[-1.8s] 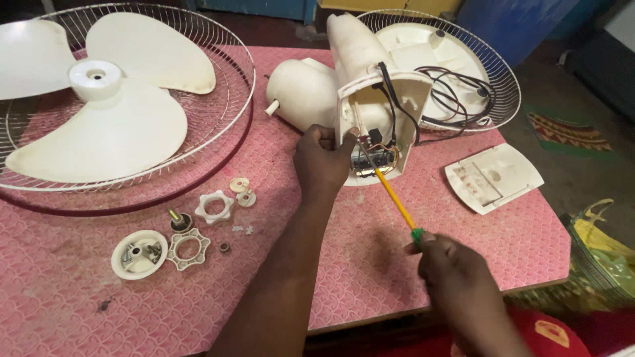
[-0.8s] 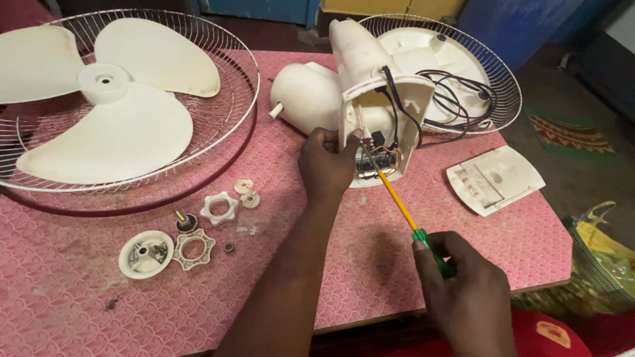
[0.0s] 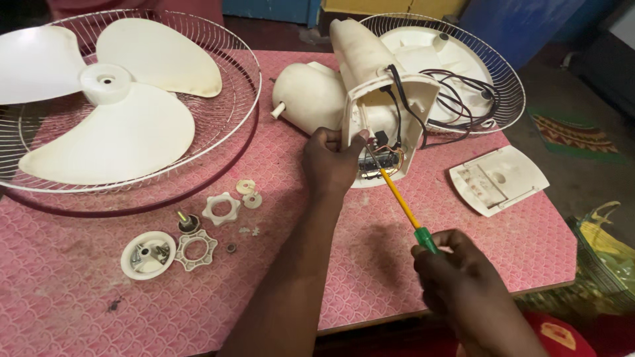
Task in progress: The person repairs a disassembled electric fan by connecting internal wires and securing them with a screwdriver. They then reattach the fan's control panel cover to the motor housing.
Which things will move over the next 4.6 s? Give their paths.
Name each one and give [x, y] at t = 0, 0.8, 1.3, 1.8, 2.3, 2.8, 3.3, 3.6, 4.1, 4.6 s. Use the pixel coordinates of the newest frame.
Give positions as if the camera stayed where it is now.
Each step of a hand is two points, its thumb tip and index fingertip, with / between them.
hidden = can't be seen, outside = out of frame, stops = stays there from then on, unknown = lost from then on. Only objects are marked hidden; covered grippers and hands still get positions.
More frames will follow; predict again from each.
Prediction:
right hand: [421, 246]/[423, 256] [423, 254]/[433, 251] [429, 239]/[421, 250] [428, 243]/[435, 235] [429, 244]/[438, 240] [431, 239]/[439, 234] [416, 248]/[419, 249] [419, 242]/[417, 242] [419, 247]/[424, 247] [431, 235]/[431, 255]

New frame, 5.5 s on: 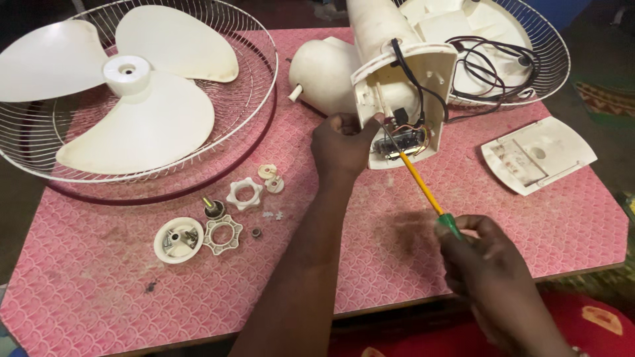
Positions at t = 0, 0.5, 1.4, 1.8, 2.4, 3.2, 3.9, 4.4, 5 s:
right hand: [443, 228]/[445, 228] [445, 227]/[449, 222] [449, 221]/[461, 198] [434, 223]/[435, 210] [429, 230]/[441, 211] [450, 213]/[448, 228] [432, 223]/[441, 200] [449, 212]/[447, 226] [451, 222]/[430, 223]

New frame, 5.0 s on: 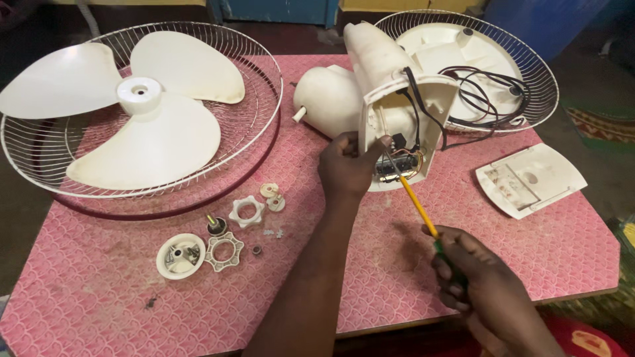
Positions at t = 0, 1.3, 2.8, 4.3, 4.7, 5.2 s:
yellow screwdriver with green handle: [421, 210] [443, 202] [433, 201] [437, 105] [421, 101] [425, 96]
left hand: [386, 139]/[372, 141] [383, 146]/[365, 148] [372, 134]/[368, 132] [376, 149]/[369, 136] [372, 145]/[365, 132] [361, 142]/[359, 132]
right hand: [449, 241]/[429, 241] [460, 238]/[464, 219] [453, 231]/[458, 218] [395, 131]/[398, 125] [386, 134]/[385, 134] [384, 127]/[385, 128]

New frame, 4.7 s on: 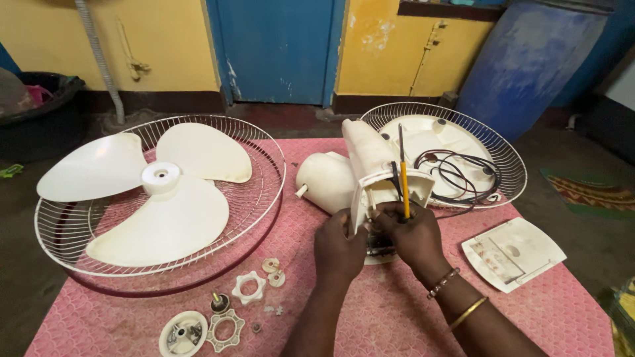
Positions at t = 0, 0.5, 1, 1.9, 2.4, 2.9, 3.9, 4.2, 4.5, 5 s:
yellow screwdriver with green handle: [405, 186] [407, 185] [434, 274] [425, 284] [418, 285] [420, 292] [414, 288] [420, 286] [428, 284] [420, 287]
left hand: [365, 226]/[358, 213] [354, 223]/[353, 213] [365, 228]/[361, 205] [377, 223]/[359, 224] [378, 223]/[367, 214] [381, 219]/[369, 216] stops
right hand: [376, 215]/[376, 214] [374, 210]/[375, 210] [449, 319]/[453, 300] [449, 324]/[456, 308] [436, 325]/[441, 305] [439, 326]/[432, 310] [434, 327]/[432, 337] [436, 328]/[443, 328] [453, 324]/[466, 324] [441, 341]/[449, 337]

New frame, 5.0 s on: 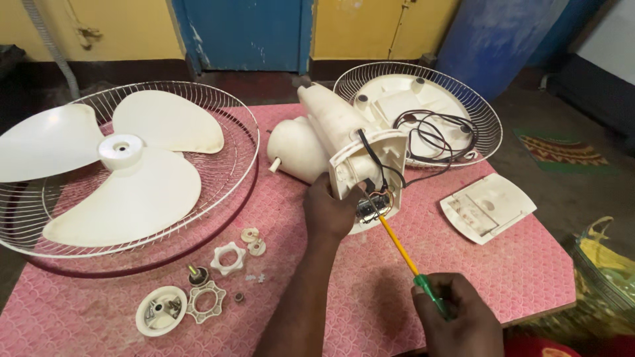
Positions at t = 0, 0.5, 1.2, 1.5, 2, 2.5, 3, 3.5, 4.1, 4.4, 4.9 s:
right hand: [419, 294]/[427, 290] [426, 278]/[411, 289] [421, 283]/[418, 292] [422, 287]/[434, 283] [418, 275]/[408, 281] [422, 279]/[433, 273] [423, 288]/[434, 296] [431, 272]/[442, 268] [432, 276]/[423, 283] [429, 282]/[436, 279] [420, 276]/[424, 259]

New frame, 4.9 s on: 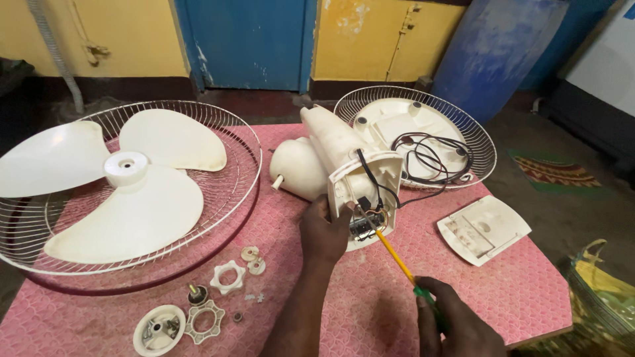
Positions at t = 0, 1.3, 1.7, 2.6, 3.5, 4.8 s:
right hand: [418, 298]/[423, 281] [444, 283]/[428, 290] [436, 294]/[446, 280] [444, 286]/[428, 290] [430, 288]/[436, 283] [437, 283]/[425, 288]

